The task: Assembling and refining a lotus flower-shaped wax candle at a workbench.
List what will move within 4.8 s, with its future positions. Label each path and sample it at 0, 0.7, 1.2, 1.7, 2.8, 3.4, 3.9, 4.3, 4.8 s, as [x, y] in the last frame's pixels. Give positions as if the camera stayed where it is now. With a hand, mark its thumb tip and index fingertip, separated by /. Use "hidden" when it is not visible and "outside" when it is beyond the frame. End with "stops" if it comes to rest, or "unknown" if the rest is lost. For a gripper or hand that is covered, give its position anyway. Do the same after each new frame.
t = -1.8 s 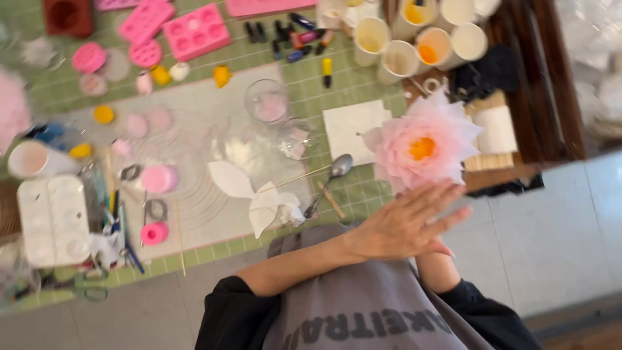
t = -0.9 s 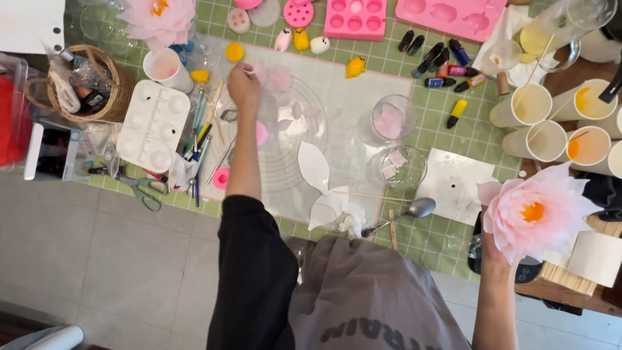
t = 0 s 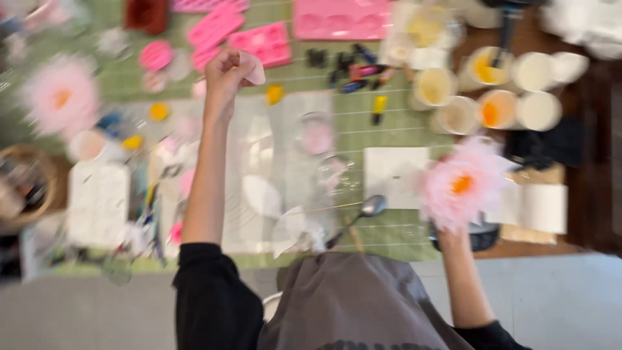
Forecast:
pink wax lotus flower: [465, 184] [512, 157] [515, 155] [533, 145] [466, 238] [465, 235] [449, 217] [448, 215] [444, 210]
pale pink wax petal: [252, 68] outside outside outside [507, 213] [506, 228] [493, 213] [478, 203] [471, 196]
left hand: [251, 63]/[246, 59] outside outside outside [496, 212]/[496, 204] [487, 218]/[476, 212] [452, 178]/[447, 181] [445, 173]/[439, 175] [442, 161]/[437, 173]
right hand: [461, 168]/[447, 161] [522, 135]/[495, 132] [543, 131]/[522, 126] [561, 119]/[535, 113] [464, 214]/[432, 192] [458, 205]/[431, 183] [455, 196]/[434, 177] [440, 203]/[436, 184] [443, 193]/[431, 179]

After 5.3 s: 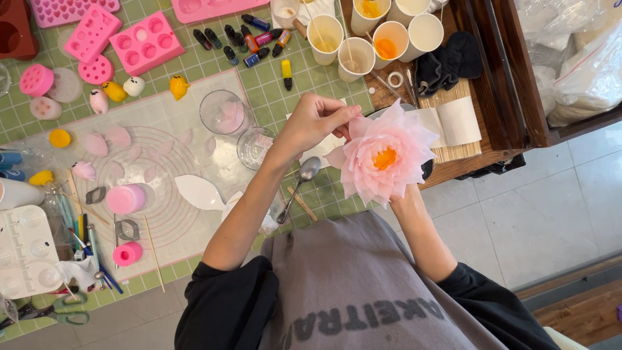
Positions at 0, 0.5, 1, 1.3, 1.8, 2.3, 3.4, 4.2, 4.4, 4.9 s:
pink wax lotus flower: [385, 156] [386, 154] [387, 153] [388, 152] [390, 155] [390, 152] [392, 153] [419, 166] [430, 171] [426, 172]
left hand: [358, 108]/[359, 123] [358, 107]/[361, 120] [359, 106]/[360, 119] [352, 98]/[361, 112] [360, 104]/[364, 115] [362, 112]/[366, 119] [365, 111]/[370, 120] [368, 125]/[391, 100] [372, 163]/[400, 106] [374, 177]/[396, 113]
right hand: [381, 136]/[366, 127] [399, 144]/[383, 137] [403, 145]/[386, 139] [410, 146]/[390, 140] [416, 149]/[393, 145] [419, 152]/[394, 148] [415, 138]/[383, 137] [429, 129]/[381, 129] [462, 133]/[395, 132] [453, 129]/[386, 127]

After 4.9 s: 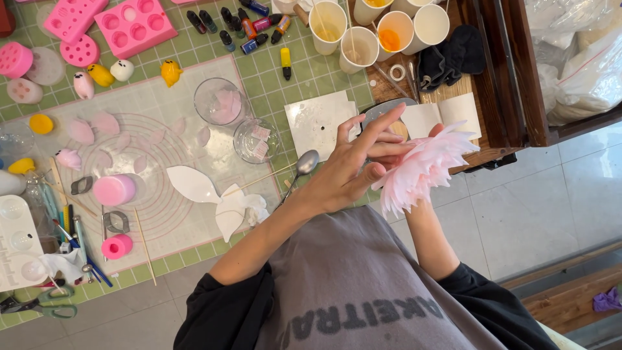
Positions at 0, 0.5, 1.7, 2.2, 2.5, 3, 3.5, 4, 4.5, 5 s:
pink wax lotus flower: [424, 167] [422, 166] [435, 182] [430, 178] [428, 175] [426, 174] [418, 168] [413, 168] [399, 125] [382, 114]
left hand: [379, 176]/[399, 108] [376, 169]/[390, 103] [376, 200]/[405, 132] [380, 193]/[404, 129] [370, 184]/[403, 127] [375, 165]/[399, 123] [394, 155]/[398, 124] [390, 151]/[393, 125] [335, 117]/[334, 100] [394, 170]/[384, 126]
right hand: [452, 124]/[385, 121] [447, 128]/[385, 122] [456, 138]/[386, 128] [451, 136]/[383, 127] [451, 135]/[385, 123] [429, 136]/[389, 127] [420, 140]/[395, 134] [416, 137]/[391, 134] [419, 115]/[390, 107] [420, 114]/[384, 101]

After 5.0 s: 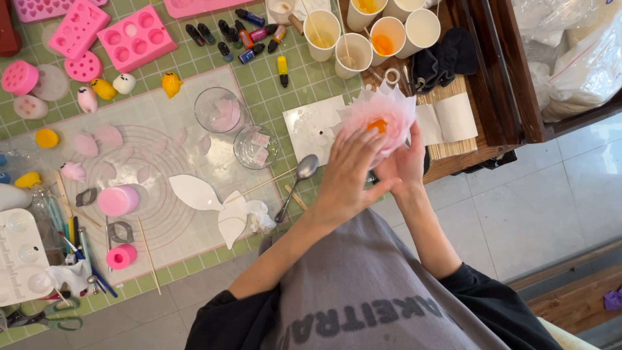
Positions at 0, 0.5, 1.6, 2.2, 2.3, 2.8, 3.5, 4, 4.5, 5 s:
pink wax lotus flower: [377, 122] [374, 123] [332, 153] [335, 152] [345, 151] [378, 124] [407, 107] [398, 106] [235, 128] [231, 150]
left hand: [391, 176]/[379, 133] [392, 169]/[361, 105] [297, 182]/[315, 135] [302, 169]/[321, 136] [309, 170]/[325, 132] [354, 143]/[358, 108] [384, 134]/[380, 77] [375, 140]/[369, 80] [217, 178]/[214, 136] [208, 195]/[207, 153]
right hand: [415, 120]/[379, 109] [413, 131]/[389, 111] [364, 180]/[353, 158] [370, 169]/[358, 151] [389, 168]/[375, 146] [427, 127]/[412, 115] [466, 115]/[448, 97] [476, 81]/[467, 61] [342, 170]/[335, 163] [303, 198]/[291, 191]

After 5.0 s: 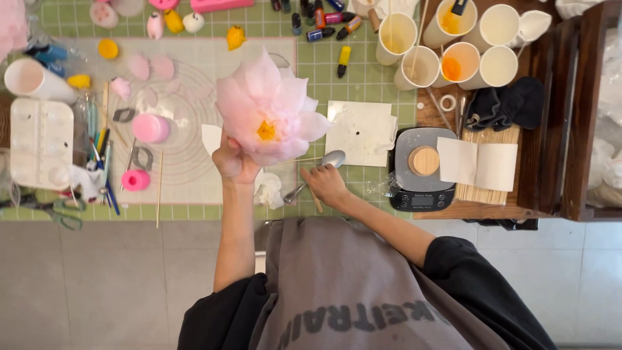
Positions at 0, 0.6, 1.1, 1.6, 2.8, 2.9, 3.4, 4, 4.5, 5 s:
pink wax lotus flower: [269, 109] [278, 99] [338, 84] [361, 77] [366, 108] [368, 116] [367, 137] [371, 143] [371, 144] [369, 135]
metal spoon: [313, 178] [370, 164] outside outside outside outside [467, 9] [466, 7] [475, 8] [469, 8]
left hand: [234, 142]/[246, 104] [242, 130]/[256, 92] [297, 106]/[309, 72] [323, 98]/[332, 62] [321, 128]/[341, 94] [323, 135]/[344, 102] [319, 152]/[345, 111] [322, 158]/[349, 119] [322, 160]/[351, 123] [322, 150]/[349, 115]
right hand: [316, 183]/[307, 173] [353, 159]/[355, 157] outside outside outside outside outside/[495, 5] outside/[487, 6] outside/[495, 13] outside/[479, 17]

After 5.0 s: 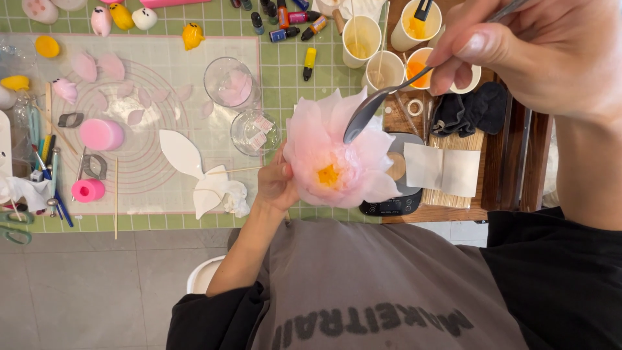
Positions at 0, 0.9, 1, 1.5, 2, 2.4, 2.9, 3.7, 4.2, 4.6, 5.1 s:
pink wax lotus flower: [338, 151] [331, 139] [331, 139] [329, 137] [327, 138] [327, 135] [326, 136] [326, 128] [323, 123] [325, 119] [329, 85]
metal spoon: [428, 71] [465, 99] [465, 103] [461, 123] [467, 159] [468, 147] [470, 140] [485, 186] [472, 202] [501, 89] hidden
left hand: [288, 169]/[318, 126] [282, 159]/[308, 116] [282, 159]/[307, 116] [279, 159]/[304, 114] [278, 159]/[304, 116] [276, 157]/[302, 115] [276, 157]/[302, 115] [271, 147]/[300, 116] [268, 143]/[299, 115] [268, 137]/[297, 112] [275, 99]/[300, 79]
right hand: [469, 31]/[448, 48] [488, 118]/[460, 101] [494, 125]/[462, 102] [514, 152]/[470, 131] [477, 208]/[465, 165] [503, 192]/[465, 155] [512, 182]/[471, 148] [526, 236]/[496, 195] [473, 238]/[465, 204] [588, 123]/[568, 118] unknown

